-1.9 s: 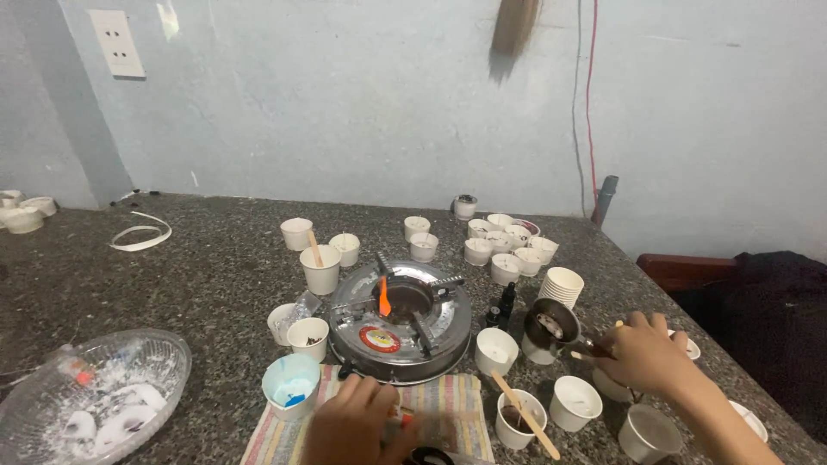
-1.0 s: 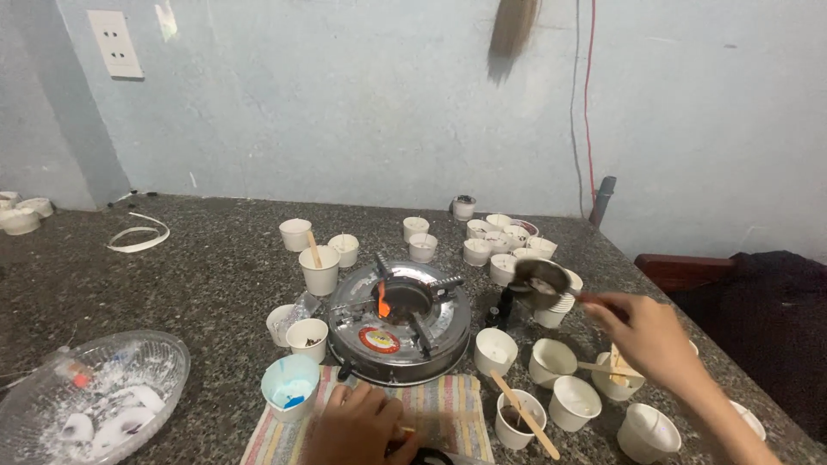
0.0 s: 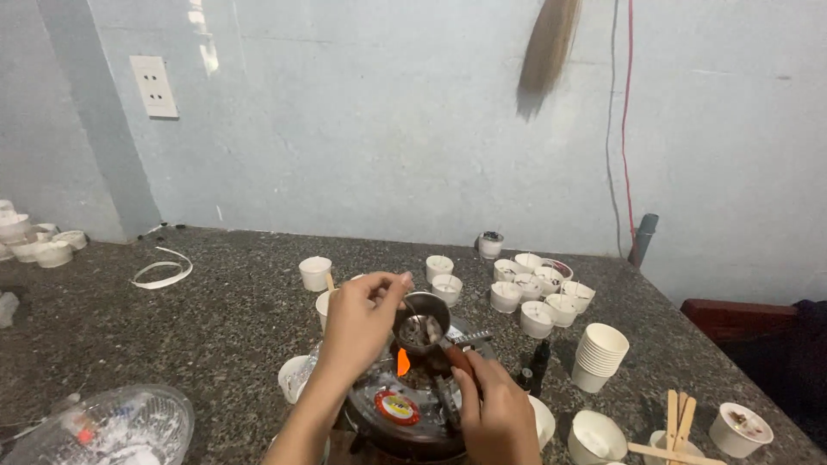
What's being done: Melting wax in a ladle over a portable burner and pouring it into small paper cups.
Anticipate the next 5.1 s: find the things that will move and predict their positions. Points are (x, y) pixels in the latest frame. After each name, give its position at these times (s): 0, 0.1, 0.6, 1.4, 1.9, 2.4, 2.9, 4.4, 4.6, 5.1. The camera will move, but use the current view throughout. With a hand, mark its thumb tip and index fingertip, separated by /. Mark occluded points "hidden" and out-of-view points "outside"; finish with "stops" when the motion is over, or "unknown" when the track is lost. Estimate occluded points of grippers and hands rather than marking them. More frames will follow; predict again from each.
thin metal stirring spoon: (411, 314) (413, 309) (408, 312) (407, 314) (418, 321) (422, 314) (418, 309) (410, 324) (405, 324) (395, 320)
left hand: (410, 283)/(415, 289) (411, 278)/(419, 286) (414, 294)/(414, 308) (411, 295)/(410, 307) (420, 295)/(422, 324) (423, 301)/(417, 315) (414, 286)/(421, 312) (412, 292)/(412, 322) (406, 291)/(404, 320) (404, 289)/(415, 304)

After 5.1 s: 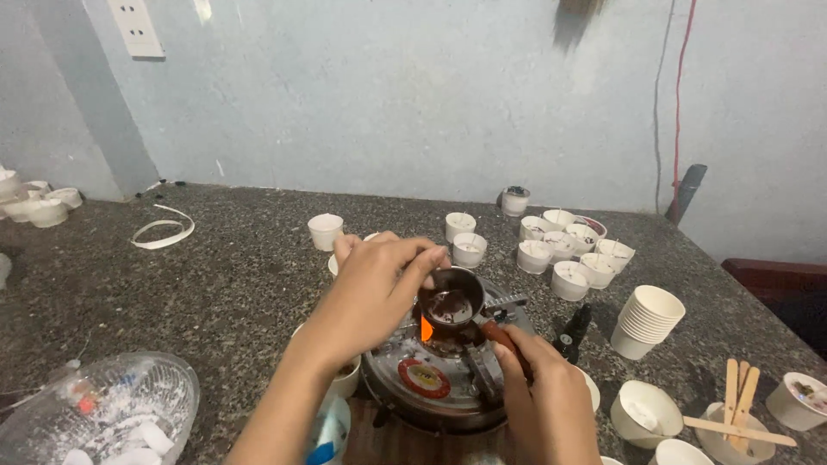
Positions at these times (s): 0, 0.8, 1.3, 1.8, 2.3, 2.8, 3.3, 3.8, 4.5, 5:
thin metal stirring spoon: (432, 291) (449, 294) (459, 299) (450, 297) (443, 301) (439, 294) (443, 288) (448, 290) (451, 292) (453, 295)
left hand: (442, 255)/(453, 272) (455, 266)/(459, 295) (465, 276)/(468, 302) (460, 274)/(465, 285) (451, 264)/(443, 302) (447, 273)/(451, 279) (440, 266)/(447, 278) (452, 276)/(450, 290) (457, 281)/(446, 297) (463, 284)/(447, 307)

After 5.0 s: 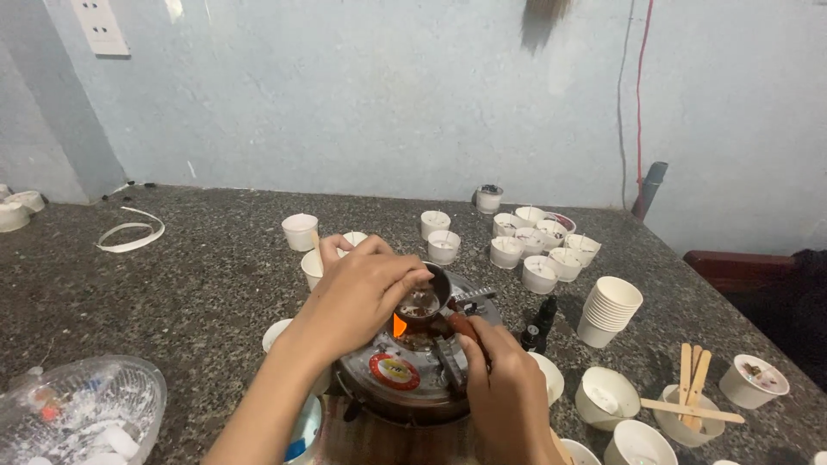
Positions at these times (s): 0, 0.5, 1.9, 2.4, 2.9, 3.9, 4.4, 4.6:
thin metal stirring spoon: (419, 289) (409, 284) (398, 309) (404, 300) (397, 302) (409, 301) (416, 303) (419, 304)
left hand: (427, 278)/(413, 301) (415, 266)/(419, 276) (377, 301)/(393, 306) (385, 304)/(401, 303) (375, 297)/(391, 299) (394, 310)/(401, 320) (406, 316)/(408, 323) (418, 323)/(408, 336)

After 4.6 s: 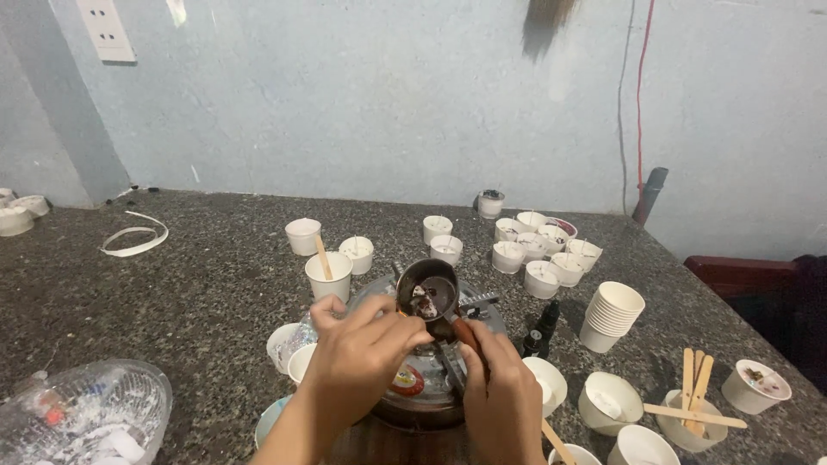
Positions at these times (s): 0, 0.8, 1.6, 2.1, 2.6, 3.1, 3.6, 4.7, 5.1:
thin metal stirring spoon: (424, 311) (416, 305) (417, 307) (416, 312) (411, 310) (407, 300) (402, 295) (404, 303) (391, 298)
left hand: (423, 330)/(413, 343) (426, 330)/(414, 334) (418, 333)/(413, 337) (401, 323)/(408, 329) (391, 310)/(404, 333) (383, 305)/(400, 307) (376, 305)/(390, 311) (378, 290)/(402, 308) (357, 279)/(382, 287)

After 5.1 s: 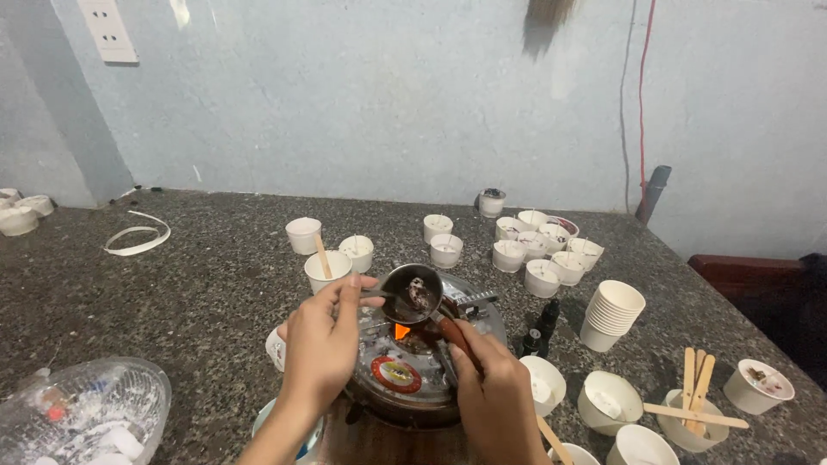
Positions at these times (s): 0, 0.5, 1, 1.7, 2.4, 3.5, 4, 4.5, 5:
thin metal stirring spoon: (390, 296) (409, 306) (403, 298) (399, 305) (404, 302) (390, 290) (394, 300) (404, 304) (398, 299)
left hand: (356, 277)/(381, 285) (387, 301)/(408, 311) (384, 308)/(400, 299) (380, 304)/(396, 302) (385, 310)/(396, 305) (339, 270)/(365, 286) (373, 296)/(387, 300) (390, 304)/(408, 304) (381, 309)/(394, 306)

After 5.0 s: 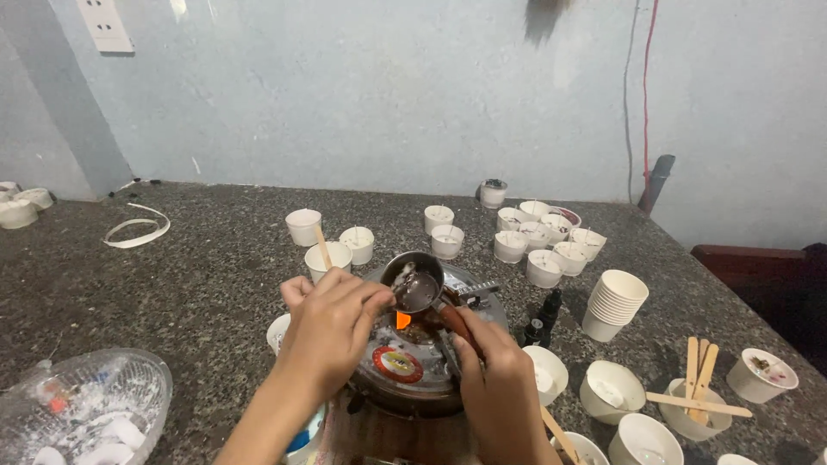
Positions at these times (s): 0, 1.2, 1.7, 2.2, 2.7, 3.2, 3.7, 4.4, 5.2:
thin metal stirring spoon: (399, 288) (391, 285) (415, 294) (406, 294) (411, 293) (392, 293) (405, 287) (401, 298) (412, 297)
left hand: (381, 298)/(395, 295) (371, 289)/(386, 290) (413, 325)/(420, 315) (379, 289)/(401, 299) (391, 306)/(405, 297) (369, 290)/(387, 304) (388, 304)/(399, 303) (372, 280)/(398, 298) (392, 297)/(413, 307)

